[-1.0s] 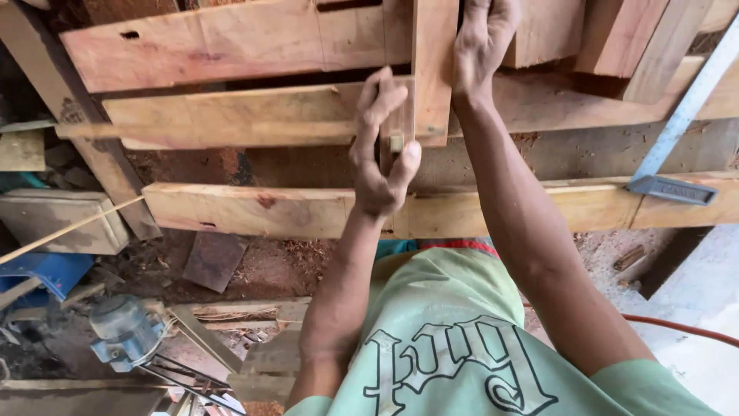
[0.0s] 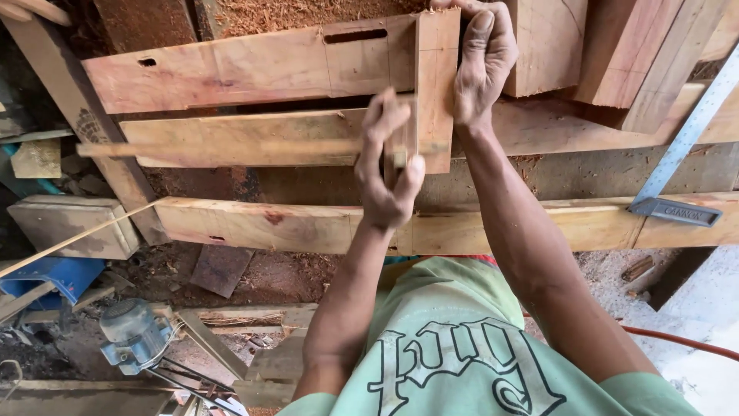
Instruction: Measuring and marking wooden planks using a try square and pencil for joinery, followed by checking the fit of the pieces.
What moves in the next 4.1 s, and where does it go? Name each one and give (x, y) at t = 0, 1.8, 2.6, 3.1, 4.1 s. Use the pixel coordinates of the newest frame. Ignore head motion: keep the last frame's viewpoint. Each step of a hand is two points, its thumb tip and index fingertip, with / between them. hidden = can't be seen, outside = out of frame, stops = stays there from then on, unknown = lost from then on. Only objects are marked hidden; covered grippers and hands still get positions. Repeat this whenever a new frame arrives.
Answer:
wooden marking gauge with long beam: (398, 144) (383, 161) (385, 144) (347, 13) (239, 409)
short reddish wooden block: (436, 90) (420, 89) (420, 94) (418, 94) hidden
left hand: (416, 158)/(406, 113) (397, 171)/(386, 127) (399, 154)/(389, 108) (351, 29)/outside outside/(209, 387)
right hand: (488, 13)/(451, 10) outside/(468, 39) outside/(425, 13) (458, 17)/(450, 3) (303, 336)/(272, 302)

